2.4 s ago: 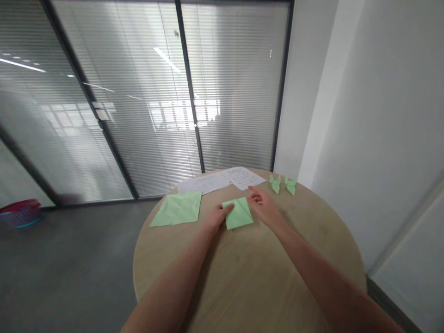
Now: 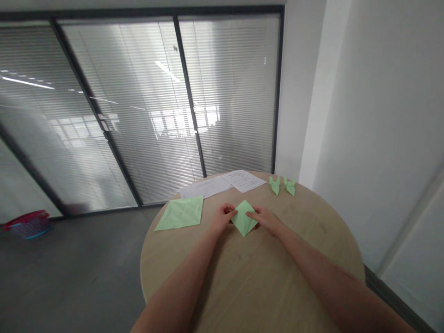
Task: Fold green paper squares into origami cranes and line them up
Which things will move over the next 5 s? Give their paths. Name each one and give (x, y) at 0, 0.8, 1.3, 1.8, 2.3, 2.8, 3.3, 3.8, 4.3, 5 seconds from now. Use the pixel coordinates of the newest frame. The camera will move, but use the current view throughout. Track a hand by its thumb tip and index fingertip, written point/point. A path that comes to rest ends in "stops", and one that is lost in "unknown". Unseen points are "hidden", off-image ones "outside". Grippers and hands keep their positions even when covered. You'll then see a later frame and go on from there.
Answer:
left hand: (240, 210)/(234, 211) (238, 218)/(243, 211) (238, 217)/(242, 214) (241, 214)/(240, 204) (239, 211)/(240, 206) (238, 215)/(242, 214) (241, 214)/(239, 207) (240, 210)/(236, 219) stops

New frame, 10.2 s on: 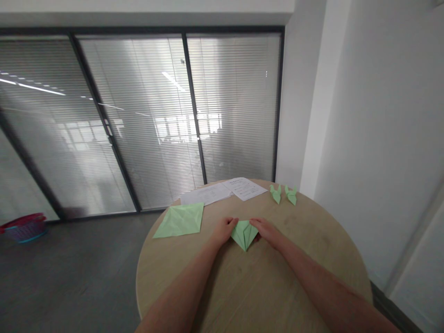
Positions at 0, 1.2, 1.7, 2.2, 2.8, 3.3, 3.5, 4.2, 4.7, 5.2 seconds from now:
left hand: (239, 217)/(232, 229) (239, 217)/(232, 229) (237, 221)/(236, 219) (237, 221)/(237, 218) (239, 219)/(238, 220) (234, 217)/(235, 221) (232, 216)/(234, 222) (232, 221)/(237, 220) (238, 219)/(239, 218) (237, 224)/(238, 215)

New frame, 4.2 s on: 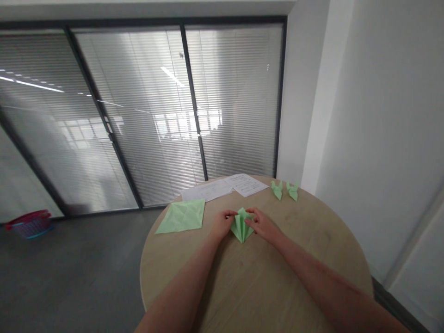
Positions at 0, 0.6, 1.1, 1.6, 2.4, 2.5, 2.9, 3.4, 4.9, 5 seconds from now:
left hand: (233, 217)/(238, 216) (239, 216)/(241, 214) (238, 220)/(240, 211) (233, 226)/(239, 211) (231, 225)/(238, 211) (235, 221)/(238, 212) (238, 215)/(241, 218) unknown

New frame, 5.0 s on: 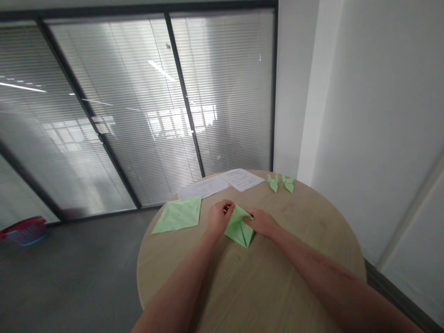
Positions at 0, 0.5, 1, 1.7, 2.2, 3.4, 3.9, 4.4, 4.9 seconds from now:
partly folded green origami paper: (240, 227) (240, 227) (245, 213) (242, 219) stops
right hand: (244, 218)/(243, 222) (244, 218)/(242, 222) (250, 206)/(246, 208) (247, 205)/(240, 210) (242, 212)/(237, 210) (245, 212)/(241, 202) (243, 212)/(236, 207) (245, 211)/(240, 204) (243, 213)/(242, 209)

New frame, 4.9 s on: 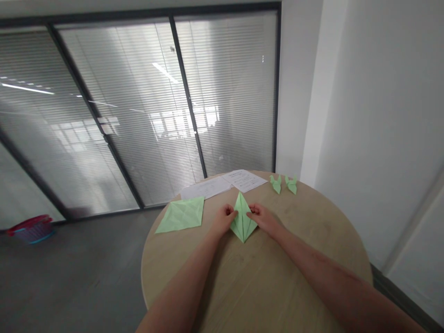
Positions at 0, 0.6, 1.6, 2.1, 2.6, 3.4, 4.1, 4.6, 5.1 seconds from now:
partly folded green origami paper: (243, 218) (244, 218) (243, 222) (242, 223) (242, 232) (242, 236) (245, 221) (245, 215) (248, 215)
left hand: (239, 212)/(233, 214) (241, 212)/(236, 214) (243, 214)/(242, 218) (242, 211)/(241, 218) (236, 205)/(236, 212) (231, 202)/(233, 205) (240, 213)/(241, 215) (237, 216)/(243, 214) (238, 213)/(245, 213)
right hand: (246, 214)/(245, 210) (247, 211)/(245, 212) (243, 216)/(242, 215) (239, 226)/(244, 229) (240, 235)/(245, 237) (241, 238)/(245, 239) (242, 223)/(242, 219) (244, 215)/(243, 215) (252, 203)/(243, 211)

